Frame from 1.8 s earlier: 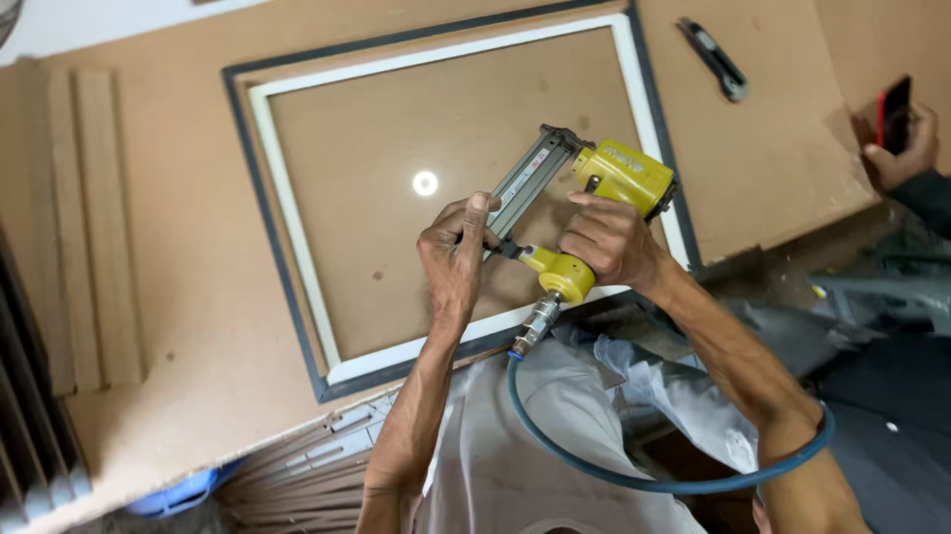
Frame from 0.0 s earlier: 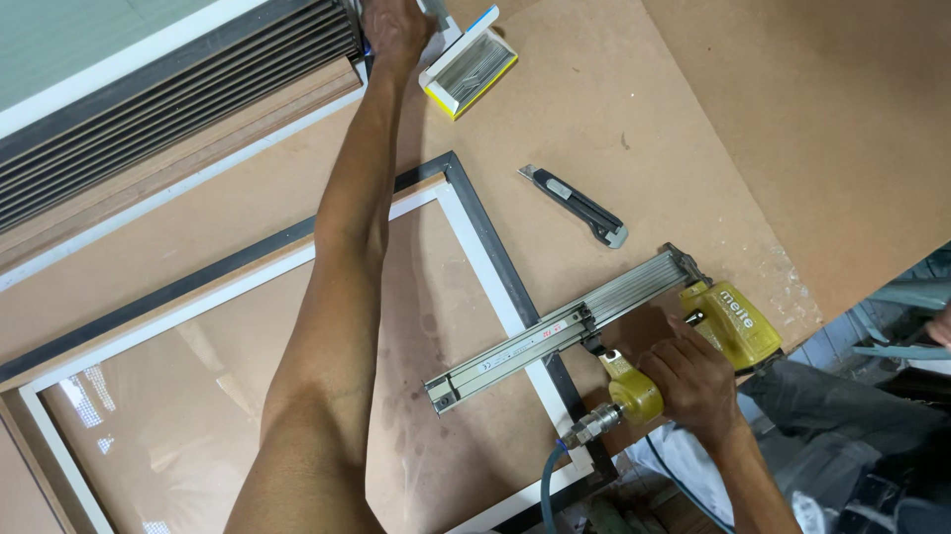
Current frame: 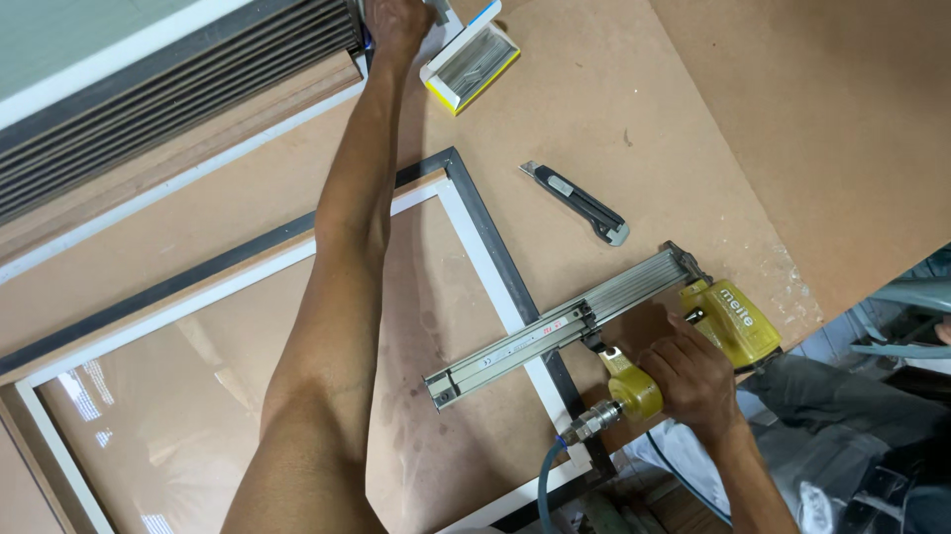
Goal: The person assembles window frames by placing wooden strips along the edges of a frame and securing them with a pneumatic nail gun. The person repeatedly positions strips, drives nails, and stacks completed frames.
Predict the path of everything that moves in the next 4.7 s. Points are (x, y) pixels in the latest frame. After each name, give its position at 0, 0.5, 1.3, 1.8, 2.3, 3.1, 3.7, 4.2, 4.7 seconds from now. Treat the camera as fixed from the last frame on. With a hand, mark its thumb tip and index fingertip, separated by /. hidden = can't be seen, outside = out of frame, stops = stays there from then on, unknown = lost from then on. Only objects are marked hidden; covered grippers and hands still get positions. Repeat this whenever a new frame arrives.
yellow pneumatic nail gun: (661, 332) (666, 332) (645, 366) (657, 412) (679, 413) (639, 404) (654, 404) (421, 396) (232, 327)
silver strip of nails: hidden hidden (550, 249) (566, 275) (627, 309) (605, 357) hidden hidden hidden
right hand: (638, 362)/(644, 360) (640, 363)/(650, 359) (621, 404)/(641, 412) (641, 445)/(651, 451) (657, 452)/(669, 457) (635, 452)/(643, 449) (640, 429)/(652, 434) (446, 429)/(457, 408) (284, 338)/(265, 330)

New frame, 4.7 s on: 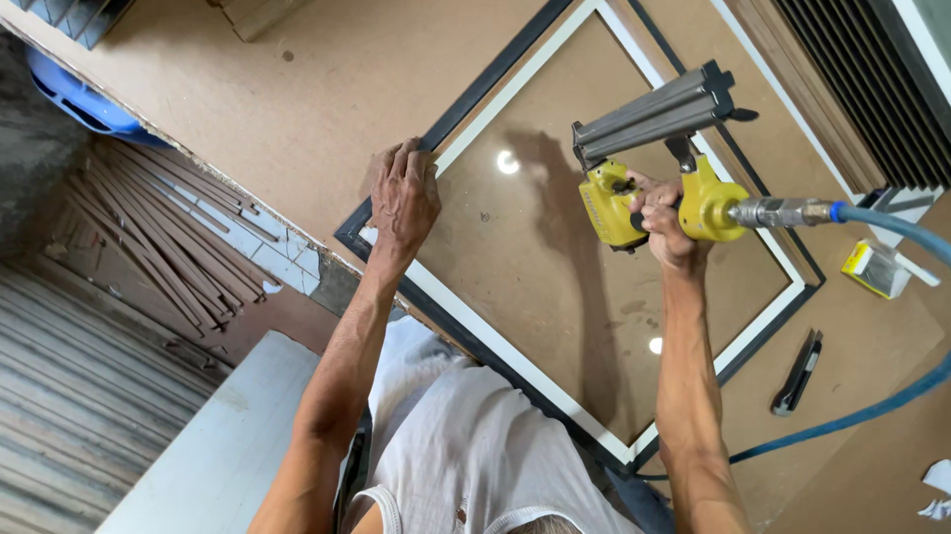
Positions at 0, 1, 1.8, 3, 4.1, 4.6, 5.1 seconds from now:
yellow pneumatic nail gun: (654, 171) (570, 105) (480, 190) (667, 339) (769, 510) stops
black and white glazed frame: (582, 230) (582, 230) (582, 230) (582, 230) (590, 229) (605, 231) (752, 50)
left hand: (429, 170)/(428, 157) (426, 178)/(425, 167) (397, 202)/(391, 186) (383, 197)/(382, 189) (458, 356)/(453, 357) (473, 364)/(472, 367) outside
right hand: (653, 216)/(666, 204) (584, 161)/(591, 166) (514, 229)/(525, 232) (666, 360)/(678, 352) (730, 214)/(765, 195) (749, 114)/(737, 116) unknown

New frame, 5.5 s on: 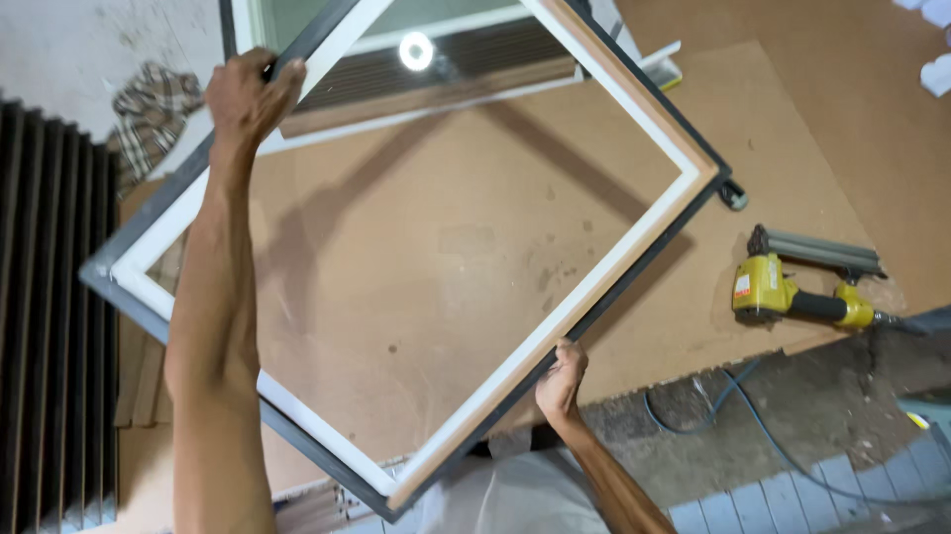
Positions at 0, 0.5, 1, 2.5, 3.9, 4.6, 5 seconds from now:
yellow pneumatic nail gun: (802, 282) (802, 282) (802, 282) (749, 245) (725, 224) (562, 106) (555, 104)
black and white glazed frame: (409, 215) (456, 284) (479, 277) (460, 264) stops
long wooden strip: hidden hidden hidden (418, 110) (439, 158) (425, 170) (423, 172)
left hand: (306, 59)/(282, 72) (462, 151)/(441, 146) (428, 138)/(424, 124) (418, 130)/(414, 123) (486, 160)/(486, 158) (492, 169)/(491, 166) (496, 170)/(493, 165)
right hand: (569, 340)/(554, 343) (527, 435)/(523, 444) (775, 346)/(772, 342) (799, 279)/(812, 272) (761, 279)/(768, 272) (600, 161)/(607, 154) (594, 154)/(602, 145)

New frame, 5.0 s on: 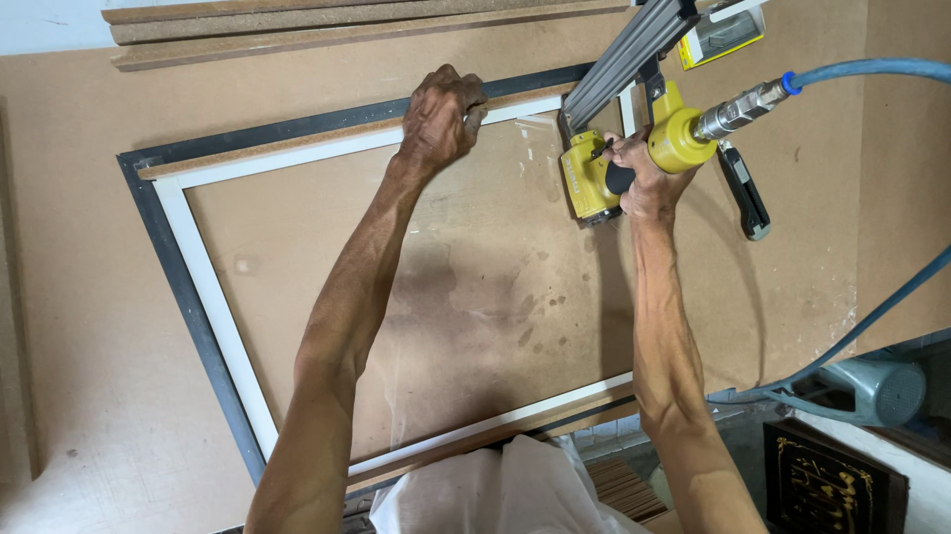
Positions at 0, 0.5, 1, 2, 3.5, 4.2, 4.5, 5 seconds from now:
yellow pneumatic nail gun: (632, 126) (607, 143) (528, 138) (373, 172) (412, 159) (368, 166) (377, 165) (351, 150)
long wooden strip: (379, 128) (381, 127) (384, 123) (424, 113) stops
short wooden strip: hidden hidden hidden hidden (1, 290) (181, 328) (232, 307) (233, 313)
left hand: (482, 110)/(479, 101) (482, 109)/(479, 103) (432, 108)/(434, 105) (265, 138)/(266, 132) (38, 277)/outside (198, 333)/(182, 315) (255, 316)/(241, 298) (261, 315)/(247, 306)
right hand: (629, 142)/(643, 129) (606, 158)/(617, 152) (530, 158)/(544, 145) (372, 189)/(381, 181) (422, 171)/(433, 152) (372, 178)/(376, 165) (384, 182)/(390, 172) (377, 168)/(376, 160)

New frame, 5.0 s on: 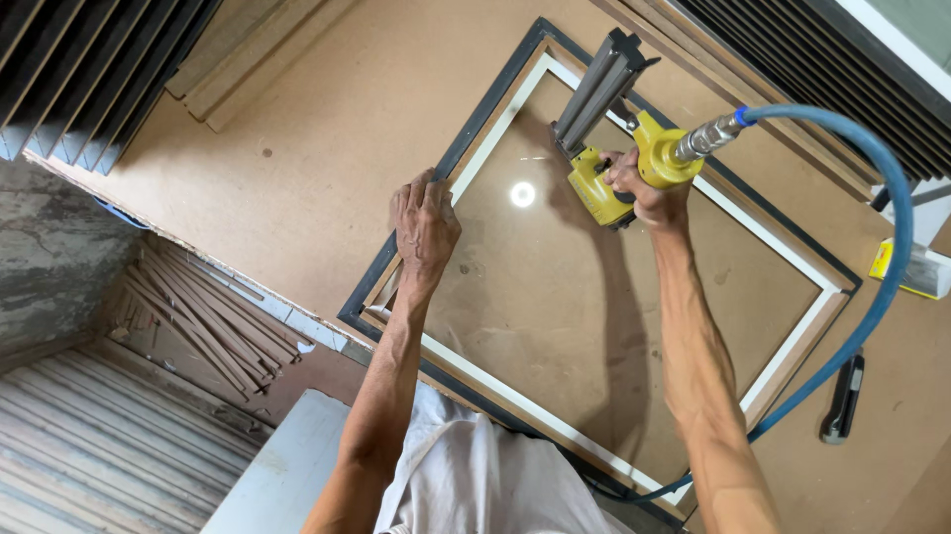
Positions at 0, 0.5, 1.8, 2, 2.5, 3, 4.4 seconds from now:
yellow pneumatic nail gun: (620, 145) (585, 90) (530, 155) (530, 157) (459, 261) (438, 278) (804, 527)
black and white glazed frame: (597, 282) (597, 282) (597, 282) (597, 282) (597, 282) (597, 282) (616, 309)
left hand: (444, 195)/(443, 181) (446, 208)/(446, 194) (452, 202)/(451, 189) (452, 202)/(449, 187) (401, 269)/(397, 253) (403, 266)/(397, 253) (491, 170)/(490, 149)
right hand: (622, 171)/(629, 165) (608, 127)/(613, 126) (564, 195)/(569, 198) (564, 197)/(571, 200) (504, 277)/(512, 285) (483, 284)/(495, 293) (804, 516)/(790, 518)

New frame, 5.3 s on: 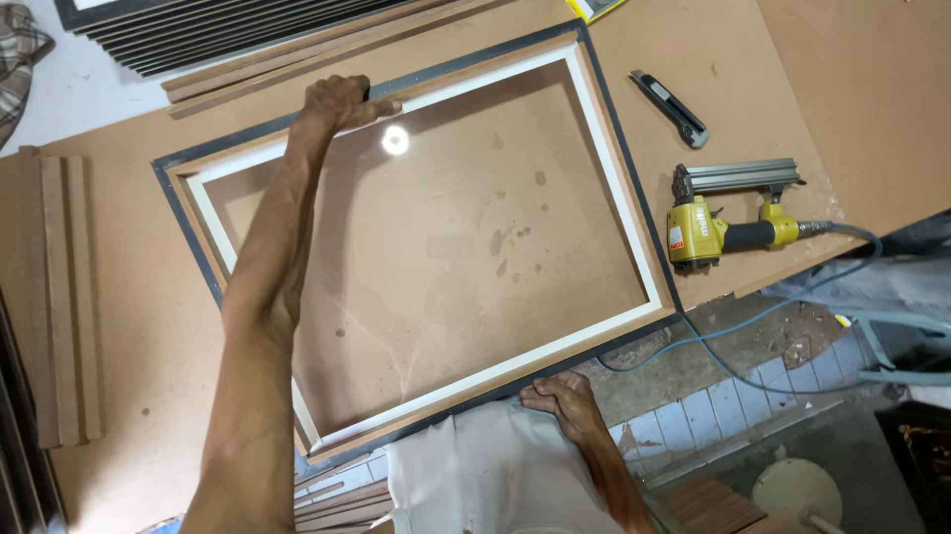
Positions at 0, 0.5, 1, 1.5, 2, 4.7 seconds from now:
black and white glazed frame: (423, 245) (346, 215) outside outside outside hidden
right hand: (540, 381)/(536, 381) (534, 270)/(522, 222) (143, 201)/(88, 164) outside outside unknown

